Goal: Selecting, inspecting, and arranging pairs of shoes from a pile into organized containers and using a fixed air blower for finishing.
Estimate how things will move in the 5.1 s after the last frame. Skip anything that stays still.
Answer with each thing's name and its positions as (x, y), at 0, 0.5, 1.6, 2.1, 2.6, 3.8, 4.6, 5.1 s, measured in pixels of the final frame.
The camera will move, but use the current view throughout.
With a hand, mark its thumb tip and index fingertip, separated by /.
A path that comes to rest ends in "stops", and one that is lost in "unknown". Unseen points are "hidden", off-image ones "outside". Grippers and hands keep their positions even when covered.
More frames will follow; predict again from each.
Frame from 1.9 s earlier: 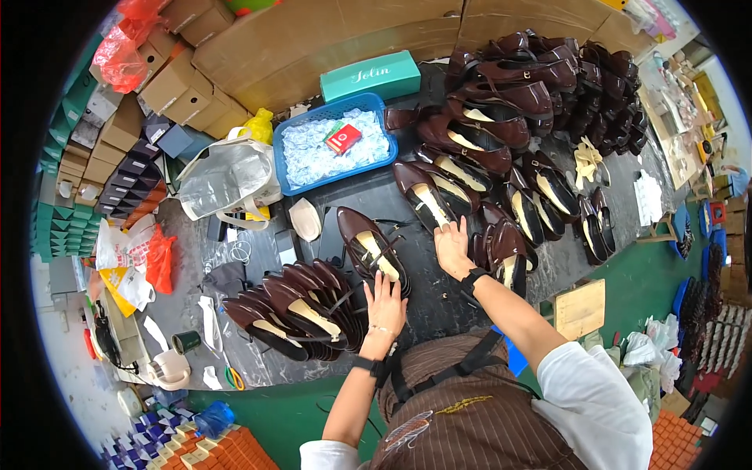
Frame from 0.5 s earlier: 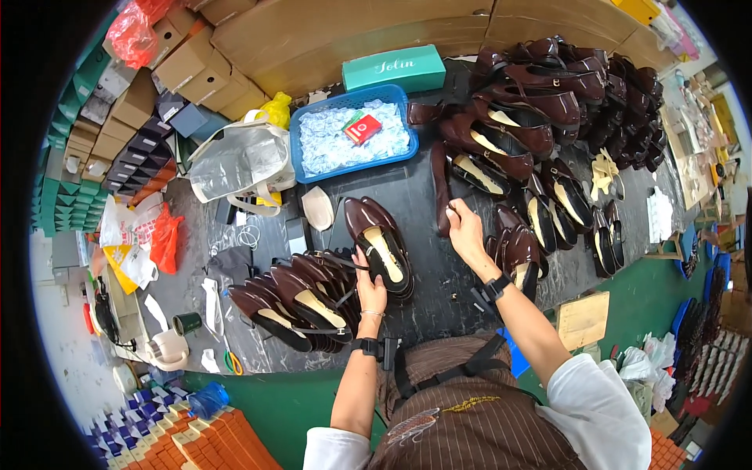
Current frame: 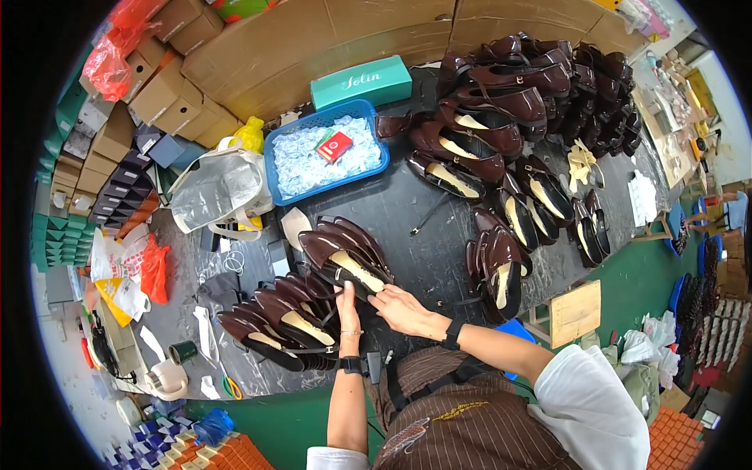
burgundy patent shoe: (344, 263) (348, 264) (326, 245) (326, 245) hidden hidden hidden hidden
burgundy patent shoe: (447, 176) (442, 178) (354, 249) (346, 253) (346, 253) hidden hidden hidden
burgundy patent shoe: (394, 126) (394, 126) (394, 126) (398, 129) (401, 166) (345, 258) stops
stack of burgundy shoes: (498, 270) (498, 270) (498, 270) (498, 270) (498, 270) (498, 270) (497, 271) (423, 238)
stack of burgundy shoes: (259, 338) (259, 338) (259, 338) (259, 338) (259, 338) (272, 323) (264, 335) (264, 335)
left hand: (349, 281)/(348, 271) (363, 292)/(342, 274) (368, 291)/(330, 270) (361, 289)/(361, 300) (361, 289)/(359, 302) (304, 348)/(268, 332) (294, 375)/(270, 377) (380, 344)/(334, 341)
right hand: (384, 302)/(375, 296) (456, 211)/(463, 208) (378, 221)/(376, 223) (384, 145)/(396, 130) (446, 249)/(460, 238) (406, 345)/(408, 337) (501, 303)/(503, 291) (443, 275)/(440, 251)

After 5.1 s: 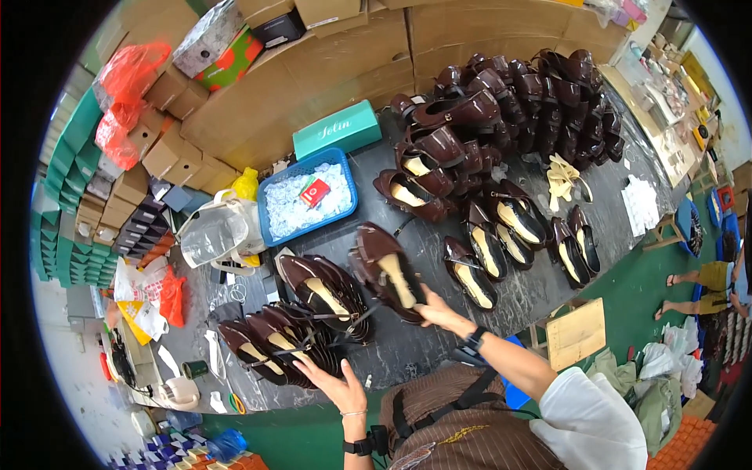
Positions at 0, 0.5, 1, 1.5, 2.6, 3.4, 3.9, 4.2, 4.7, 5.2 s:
stack of burgundy shoes: (388, 270) (369, 260) stops
burgundy patent shoe: (470, 273) (470, 273) (466, 276) (498, 223) (552, 190) stops
burgundy patent shoe: hidden hidden hidden hidden (531, 208) (528, 212) (611, 212) (600, 209) stops
burgundy patent shoe: hidden hidden hidden hidden hidden hidden hidden (400, 175) (415, 162) (460, 298)
burgundy patent shoe: hidden hidden hidden hidden hidden hidden hidden (436, 132) (437, 125) (507, 257)
left hand: (344, 363)/(302, 357) (398, 318)/(391, 291) (396, 309)/(389, 304) (396, 301)/(386, 294) (386, 275)/(376, 277) (504, 262)/(488, 261) (533, 264)/(523, 254) (529, 242)/(523, 235) (461, 164)/(436, 148) (493, 342)/(483, 335)
right hand: (414, 304)/(414, 282) (432, 295)/(436, 285) (469, 317)/(471, 312) (499, 278)/(501, 272) (557, 217)/(557, 207) (544, 249)/(539, 237) (629, 233)/(631, 226) (606, 223)/(609, 211) (480, 119)/(472, 96) (539, 277)/(541, 267)

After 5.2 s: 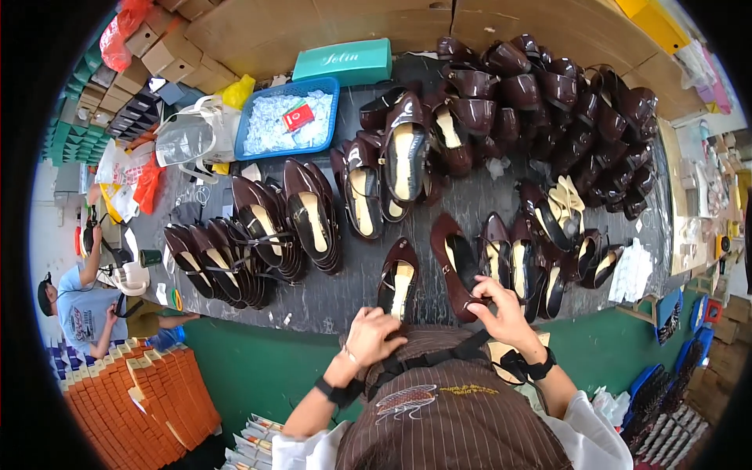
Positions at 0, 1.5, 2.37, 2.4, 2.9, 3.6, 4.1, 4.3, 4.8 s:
burgundy patent shoe: (399, 280) (362, 272) hidden hidden hidden hidden hidden hidden hidden
burgundy patent shoe: (456, 264) (406, 296) stops
burgundy patent shoe: (405, 147) (396, 162) (374, 278) (372, 278) (371, 282) hidden hidden hidden hidden
burgundy patent shoe: hidden hidden (397, 171) (397, 171) (385, 213) (378, 278) (379, 299) hidden hidden
burgundy patent shoe: (360, 188) (360, 188) (360, 188) (360, 188) (360, 188) (354, 184) (358, 220) (360, 284) (367, 282)
burgundy patent shoe: hidden hidden hidden hidden (333, 174) (333, 174) (333, 174) (333, 174) (361, 174)
left hand: (404, 342)/(396, 331) (350, 306)/(343, 289) (376, 306)/(362, 288) (374, 307)/(363, 288) (368, 289)/(371, 291) (381, 311)/(365, 288) (373, 295)/(369, 288) (366, 296)/(371, 291) (377, 310)/(370, 288)
right hand: (469, 306)/(478, 298) (412, 195)/(417, 188) (403, 255)/(406, 253) (408, 238)/(412, 236) (400, 254)/(403, 252) (366, 213)/(374, 209) (384, 258)/(390, 255) (383, 298)/(391, 292) (393, 198)/(399, 192)

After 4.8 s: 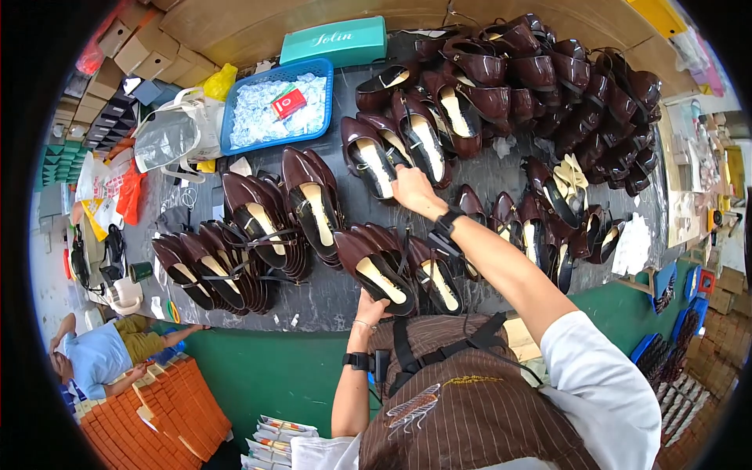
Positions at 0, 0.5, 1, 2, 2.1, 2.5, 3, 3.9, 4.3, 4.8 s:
burgundy patent shoe: (369, 159) (364, 251) stops
burgundy patent shoe: (422, 139) (422, 139) (416, 133) (428, 237) (424, 237) (421, 242) (421, 246) hidden hidden hidden
burgundy patent shoe: (391, 141) (391, 141) (391, 141) (391, 141) (391, 141) (382, 153) (402, 136) (416, 244) (408, 237) (412, 249)
burgundy patent shoe: hidden hidden hidden (415, 143) (415, 143) (415, 143) (411, 145) (404, 147) (414, 162) (435, 176)
left hand: (387, 301)/(377, 278) (367, 284)/(359, 262) (410, 297)/(397, 303) (431, 281)/(431, 274) (435, 280)/(433, 275) (420, 274)/(414, 261) (405, 248)/(402, 255) (415, 270)/(420, 259) (413, 260)/(419, 251) (409, 250)/(415, 252)
right hand: (396, 181)/(402, 174) (460, 294)/(463, 285) (408, 180)/(421, 174) (459, 273)/(467, 280) (453, 269)/(464, 275) (419, 177)/(432, 176) (435, 171)/(436, 163) (418, 182)/(417, 172) (423, 244)/(430, 240) (449, 260)/(455, 257)

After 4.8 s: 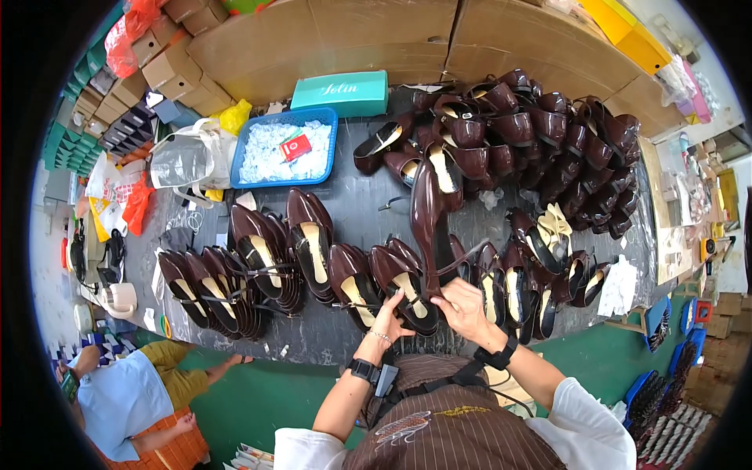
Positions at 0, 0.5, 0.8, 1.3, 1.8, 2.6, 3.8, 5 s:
burgundy patent shoe: (428, 223) (410, 278) (407, 286) (414, 286) (401, 278) hidden hidden hidden
burgundy patent shoe: (444, 170) (444, 170) (444, 170) (447, 173) (430, 271) (396, 291) stops
burgundy patent shoe: hidden hidden hidden hidden (439, 174) (433, 176) (454, 281) (451, 297)
burgundy patent shoe: (383, 142) (383, 142) (383, 142) (383, 142) (383, 142) (383, 142) (384, 138) (360, 161)
burgundy patent shoe: hidden hidden hidden hidden hidden hidden (428, 200) (386, 181)
left hand: (400, 291)/(407, 294) (414, 324)/(406, 294) (410, 313)/(396, 293) (408, 324)/(388, 288) (411, 318)/(401, 284) (357, 313)/(354, 320) (364, 184)/(362, 166) (326, 273)/(310, 274)
right hand: (435, 300)/(441, 297) (427, 328)/(428, 327) (444, 249)/(438, 225) (440, 205)/(441, 185) (419, 300)/(424, 295) (436, 208)/(440, 201) (466, 263)/(467, 252) (412, 209)/(413, 205)

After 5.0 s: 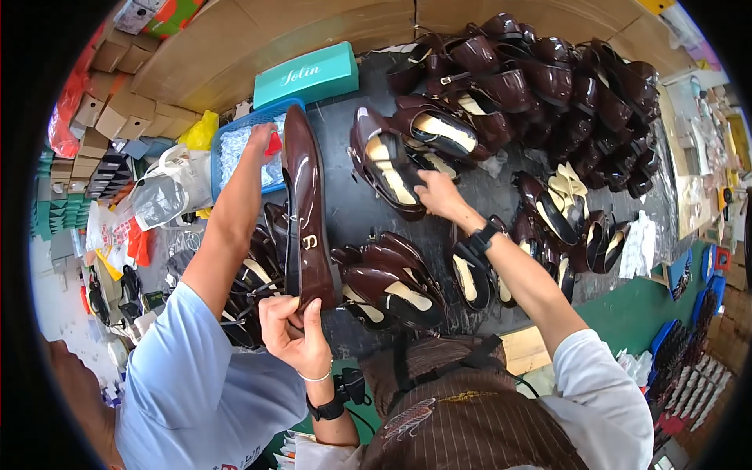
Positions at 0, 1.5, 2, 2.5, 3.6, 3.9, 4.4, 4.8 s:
burgundy patent shoe: (305, 206) (415, 309) (407, 299) (407, 292) hidden hidden hidden hidden
burgundy patent shoe: (385, 162) (492, 212) (478, 260) stops
burgundy patent shoe: hidden hidden (437, 160) (442, 157) (406, 268) stops
left hand: (317, 295)/(300, 300) (394, 313)/(372, 296) (413, 306)/(368, 285) (409, 320)/(376, 285) (420, 308)/(386, 276) (413, 300)/(390, 278) (417, 305)/(387, 278) (417, 309)/(379, 288)
right hand: (418, 189)/(419, 184) (495, 277)/(503, 256) (449, 273)/(450, 252) (463, 178)/(466, 175) (452, 316)/(450, 310) (535, 293)/(542, 287) (531, 286)/(555, 284) (535, 295)/(551, 278)

